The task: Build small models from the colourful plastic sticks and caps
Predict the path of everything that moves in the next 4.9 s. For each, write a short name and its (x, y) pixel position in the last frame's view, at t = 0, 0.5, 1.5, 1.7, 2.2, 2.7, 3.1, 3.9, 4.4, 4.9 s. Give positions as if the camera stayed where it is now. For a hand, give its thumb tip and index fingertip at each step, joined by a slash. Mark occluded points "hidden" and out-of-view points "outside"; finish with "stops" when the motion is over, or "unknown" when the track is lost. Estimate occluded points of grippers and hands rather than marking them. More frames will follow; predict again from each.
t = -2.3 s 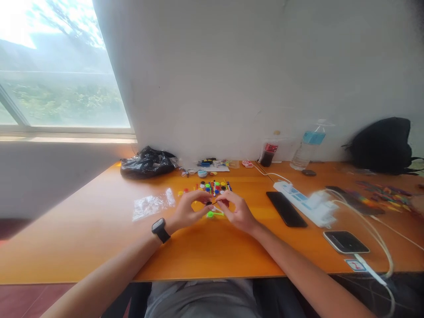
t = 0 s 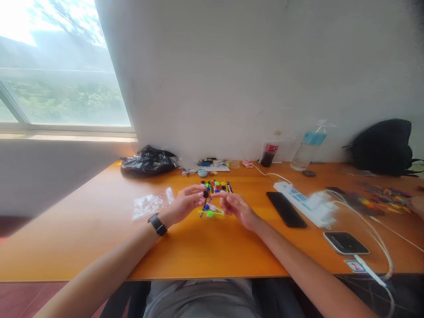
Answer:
black plastic cap: (205, 193) (207, 196) (208, 198) (209, 199) (212, 204) (214, 205) (231, 196) (227, 213) stops
black plastic stick: (205, 200) (209, 197) (209, 198) (211, 198) (212, 207) (214, 207) (233, 201) (229, 213) stops
left hand: (204, 195)/(205, 190) (206, 198)/(206, 194) (207, 198)/(206, 194) (208, 199)/(208, 196) (212, 205)/(210, 202) (215, 209)/(214, 203) (192, 189)/(194, 187) (188, 184)/(191, 185) (193, 195)/(195, 198) (192, 192)/(193, 196)
right hand: (227, 197)/(213, 198) (228, 192)/(217, 187) (229, 189)/(227, 201) (221, 196)/(223, 198) (214, 206)/(217, 208) (214, 204)/(217, 210) (229, 194)/(233, 200) (223, 201)/(231, 212) stops

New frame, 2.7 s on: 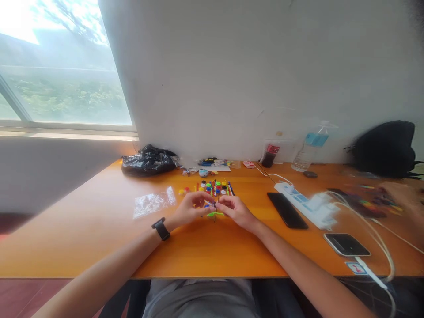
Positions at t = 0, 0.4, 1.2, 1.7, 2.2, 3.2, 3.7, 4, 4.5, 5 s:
black plastic cap: (215, 205) (233, 196) (228, 213) stops
black plastic stick: (215, 208) (235, 203) (231, 214) stops
yellow plastic cap: (182, 193) hidden hidden hidden hidden (203, 195) (206, 198) (208, 200) stops
yellow plastic stick: (195, 187) (195, 187) (195, 187) (195, 187) (196, 195) (211, 195) (224, 186) (217, 197) (215, 201) (214, 202)
left hand: (216, 209)/(215, 203) (193, 189)/(195, 187) (189, 184)/(192, 184) (194, 195)/(196, 197) (193, 191)/(194, 196) (210, 199)/(212, 199) (214, 204)/(210, 199) (216, 207)/(214, 200) stops
right hand: (215, 204)/(218, 210) (230, 194)/(234, 200) (224, 201)/(232, 212) (223, 201)/(231, 211) (224, 200)/(232, 211) (221, 199)/(219, 203) (224, 193)/(225, 196) (220, 200)/(221, 204) (216, 204)/(217, 207) (217, 205)/(216, 209)

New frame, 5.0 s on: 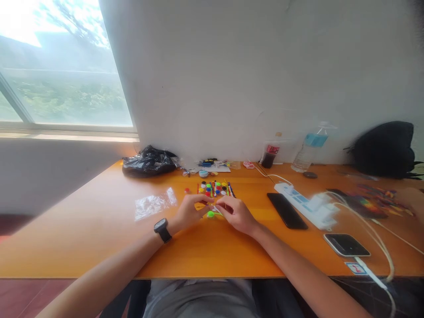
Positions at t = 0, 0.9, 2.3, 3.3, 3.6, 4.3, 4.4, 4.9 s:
black plastic stick: (229, 214) (229, 214) (229, 214) (229, 214) (229, 214) (225, 207) stops
yellow plastic cap: (209, 202) (212, 201) (211, 199) (207, 193) (211, 198) (213, 199) stops
yellow plastic stick: (213, 203) (216, 200) (212, 199) (206, 195) (212, 196) (213, 199) stops
left hand: (213, 207)/(214, 203) (212, 204)/(213, 199) (211, 199)/(210, 197) (208, 194)/(207, 192) (211, 198)/(211, 196) (213, 200)/(212, 198) stops
right hand: (217, 206)/(216, 210) (223, 199)/(218, 192) (216, 209)/(218, 212) (219, 208)/(214, 206) (218, 208)/(213, 198) (227, 210)/(225, 211) (228, 209)/(226, 209) (227, 202)/(225, 208)

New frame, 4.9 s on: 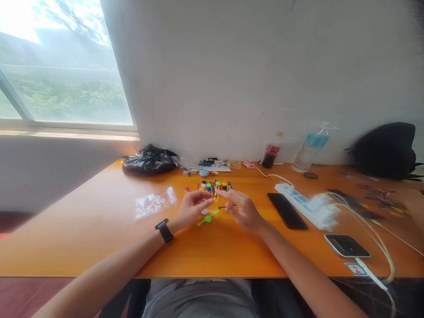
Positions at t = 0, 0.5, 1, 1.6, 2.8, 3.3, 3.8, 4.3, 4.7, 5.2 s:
yellow plastic stick: (217, 200) (220, 202) (217, 200) hidden hidden hidden (213, 206) (214, 211) stops
white stick-and-cap model: (205, 212) (205, 212) (205, 212) (205, 212) (205, 212) (206, 210) (207, 209) (208, 208) (211, 209) (214, 210)
left hand: (215, 199)/(214, 199) (218, 201)/(217, 200) (214, 194)/(214, 193) (196, 182)/(195, 194) (200, 186)/(204, 198) (216, 210)/(211, 195) (218, 219)/(219, 201) (215, 223)/(216, 200) (218, 221)/(220, 207) (210, 217)/(212, 210)
right hand: (227, 202)/(225, 207) (239, 193)/(244, 210) (240, 189)/(242, 208) (226, 198)/(231, 201) (211, 221)/(201, 221) (222, 196)/(221, 199) (217, 202)/(215, 203) (212, 220)/(209, 207) (214, 214)/(212, 210) (218, 213)/(218, 211)

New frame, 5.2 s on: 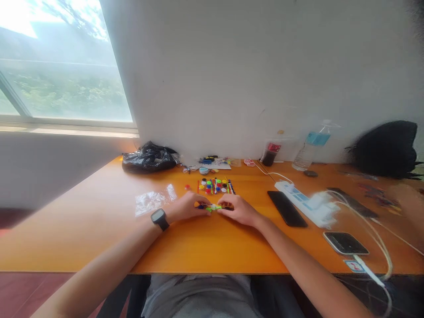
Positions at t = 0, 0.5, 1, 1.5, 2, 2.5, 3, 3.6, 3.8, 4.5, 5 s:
red plastic cap: (187, 187) (187, 187) (187, 187) (187, 187) (187, 187) hidden hidden hidden hidden (205, 190) (204, 181)
red plastic stick: (198, 186) (198, 186) (198, 186) (198, 186) (198, 186) (197, 188) (194, 188) (192, 189) (194, 185) (208, 191) (211, 185)
left hand: (210, 214)/(212, 208) (206, 213)/(208, 208) (207, 212)/(209, 207) (185, 179)/(190, 178) (187, 188)/(192, 185) (187, 193)/(197, 195) (191, 189)/(192, 195) (189, 189)/(190, 192) (191, 185)/(189, 187) (210, 190)/(204, 200) (207, 192)/(206, 183)
right hand: (218, 210)/(218, 208) (222, 213)/(220, 207) (224, 207)/(222, 208) (233, 188)/(228, 191) (230, 190)/(225, 194) (230, 191)/(225, 194) (229, 192)/(225, 195) (229, 193)/(224, 196) (229, 193)/(224, 196) (213, 191)/(210, 196) (217, 185)/(215, 186)

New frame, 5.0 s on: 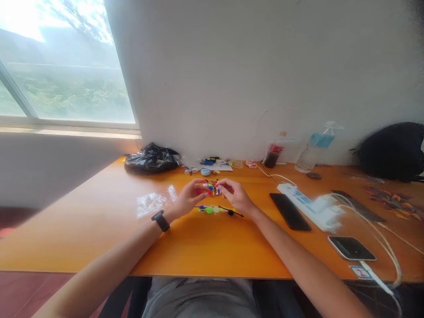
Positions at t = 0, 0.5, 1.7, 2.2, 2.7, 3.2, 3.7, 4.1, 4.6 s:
red plastic cap: (205, 183) (203, 196) (208, 194) (208, 194) (210, 193) (206, 189) (197, 186) (193, 178) (193, 180)
red plastic stick: (213, 186) (202, 199) (212, 195) (212, 195) (209, 197) (206, 191) (197, 189) (191, 180) (191, 181)
left hand: (208, 194)/(208, 185) (212, 202)/(207, 200) (209, 198)/(214, 194) (210, 198)/(212, 196) (209, 196)/(209, 193) (205, 190)/(204, 187) (196, 186)/(195, 186) (193, 177)/(192, 178) (183, 170)/(194, 175)
right hand: (218, 186)/(217, 187) (210, 198)/(209, 202) (213, 197)/(211, 198) (213, 196)/(211, 198) (217, 190)/(212, 184) (233, 179)/(232, 206) (225, 182)/(224, 206) stops

